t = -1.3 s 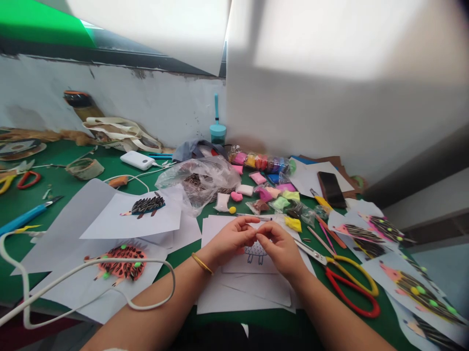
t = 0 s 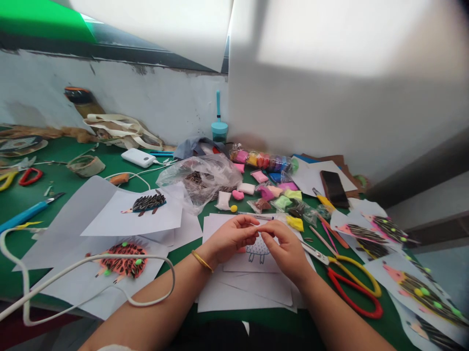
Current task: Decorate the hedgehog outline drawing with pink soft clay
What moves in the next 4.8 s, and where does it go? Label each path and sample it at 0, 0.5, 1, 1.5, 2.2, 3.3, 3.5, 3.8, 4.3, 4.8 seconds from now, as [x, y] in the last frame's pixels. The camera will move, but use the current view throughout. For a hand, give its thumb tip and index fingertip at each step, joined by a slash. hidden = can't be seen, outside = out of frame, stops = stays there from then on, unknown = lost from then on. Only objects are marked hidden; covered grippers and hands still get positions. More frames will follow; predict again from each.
tiny piece of light pink clay: [259, 230] [259, 232] [259, 240] [259, 243] [258, 245] [259, 247] [259, 245] [259, 245] [260, 242] [259, 233]
left hand: [260, 228]/[257, 225] [259, 227]/[254, 233] [263, 236]/[262, 245] [265, 246]/[261, 248] [263, 249]/[260, 250] [266, 252]/[261, 251] [266, 249]/[261, 249] [265, 248]/[260, 249] [264, 241]/[260, 247] [265, 231]/[257, 238]
right hand: [263, 234]/[257, 233] [279, 227]/[276, 236] [258, 242]/[254, 236] [259, 246]/[258, 244] [258, 248]/[259, 246] [259, 249]/[259, 248] [260, 248]/[259, 245] [259, 247]/[259, 245] [260, 243]/[258, 241] [260, 235]/[261, 240]

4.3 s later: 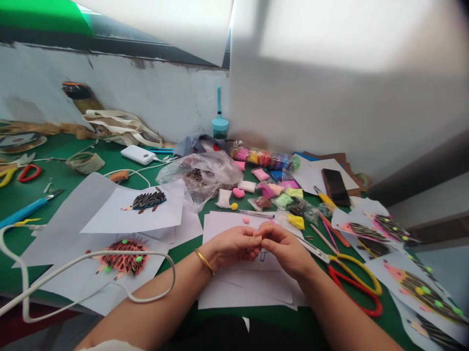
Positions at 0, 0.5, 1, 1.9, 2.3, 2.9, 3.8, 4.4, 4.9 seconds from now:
tiny piece of light pink clay: [261, 240] [260, 231] [259, 227] [242, 208] [242, 208] [252, 215] [247, 216] [236, 240] [231, 245]
left hand: [265, 240]/[261, 245] [266, 229]/[258, 236] [264, 226]/[257, 217] [241, 204]/[243, 209] [241, 204]/[243, 209] [254, 217]/[253, 218] [248, 217]/[247, 224] [236, 240]/[233, 242] [227, 244]/[230, 245]
right hand: [261, 242]/[259, 239] [261, 233]/[262, 239] [262, 232]/[254, 231] [265, 228]/[271, 234] [267, 225]/[266, 222] [274, 220]/[269, 234] [281, 216]/[275, 219] [271, 225]/[266, 224] [271, 225]/[266, 224]

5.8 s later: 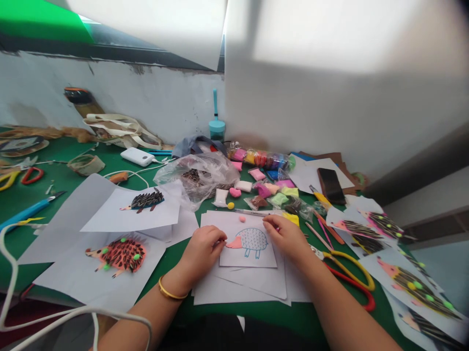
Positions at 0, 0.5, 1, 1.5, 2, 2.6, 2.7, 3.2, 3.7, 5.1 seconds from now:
small bag of magenta clay: [262, 190] [262, 190] [262, 190] [262, 190] [262, 190] [262, 190] [262, 190] [262, 190] [262, 190] [262, 224]
left hand: [223, 241]/[226, 243] [224, 242]/[227, 244] [224, 243]/[229, 244] [215, 242]/[229, 243] [214, 244]/[227, 244] [215, 243]/[229, 238] [216, 245]/[229, 244] [215, 241]/[226, 235] [223, 230]/[234, 227] [262, 226]/[256, 221]
right hand: [266, 223]/[262, 222] [266, 223]/[263, 223] [266, 223]/[262, 224] [265, 223]/[262, 225] [266, 223]/[262, 224] [266, 223]/[263, 224] [265, 223]/[262, 224] [266, 223]/[262, 223] [268, 203]/[268, 202] [264, 229]/[260, 220]

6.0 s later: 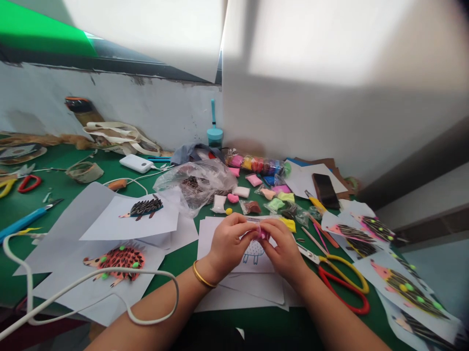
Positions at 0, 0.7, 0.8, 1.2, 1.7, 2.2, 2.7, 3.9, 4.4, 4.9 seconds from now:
small bag of magenta clay: [262, 233] [260, 232] [263, 229] [260, 210] stops
tiny ball of magenta clay: hidden [242, 224] [240, 220] [239, 224] [233, 228] [236, 239] stops
left hand: [257, 231]/[260, 227] [246, 222]/[247, 226] [241, 218]/[241, 225] [241, 221]/[241, 228] [235, 225]/[231, 230] [240, 236]/[236, 240] stops
right hand: [261, 237]/[256, 227] [261, 236]/[257, 226] [262, 232]/[261, 222] [262, 212]/[259, 209] [273, 223]/[267, 208] [272, 241]/[266, 231] [270, 243]/[263, 234] stops

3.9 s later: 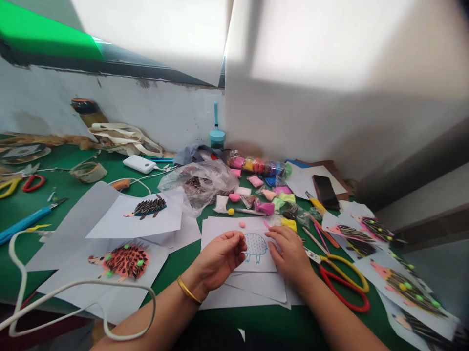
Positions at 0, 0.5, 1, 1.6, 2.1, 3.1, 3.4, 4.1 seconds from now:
tiny ball of magenta clay: [240, 236] [241, 236] [241, 236] [240, 236] [241, 238] [247, 247] stops
left hand: [243, 235]/[243, 240] [244, 235]/[243, 239] [243, 235]/[243, 239] [241, 234]/[243, 237] [243, 237]/[244, 240] [249, 241]/[251, 249] [243, 235]/[252, 247] [244, 236]/[253, 251]

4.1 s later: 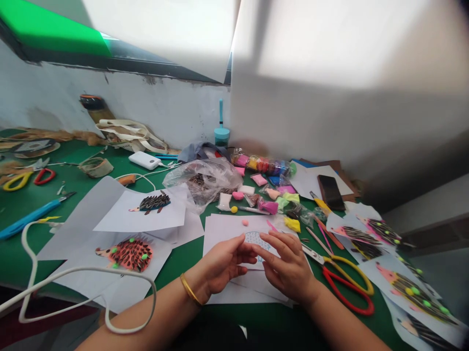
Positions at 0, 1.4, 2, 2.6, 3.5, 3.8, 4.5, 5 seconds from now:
tiny ball of magenta clay: [252, 247] [240, 243] [230, 248] [230, 248] hidden hidden hidden hidden
left hand: [247, 234]/[256, 249] [233, 267]/[237, 230] [231, 263]/[234, 227] [231, 263]/[235, 227] [233, 266]/[239, 253] [233, 266]/[239, 249] [236, 270]/[243, 248] [247, 255]/[252, 233]
right hand: [268, 259]/[253, 249] [256, 257]/[239, 247] [247, 261]/[232, 249] [246, 261]/[232, 249] [275, 254]/[264, 242] [275, 255]/[263, 243] [274, 255]/[262, 244] [292, 207]/[297, 205]

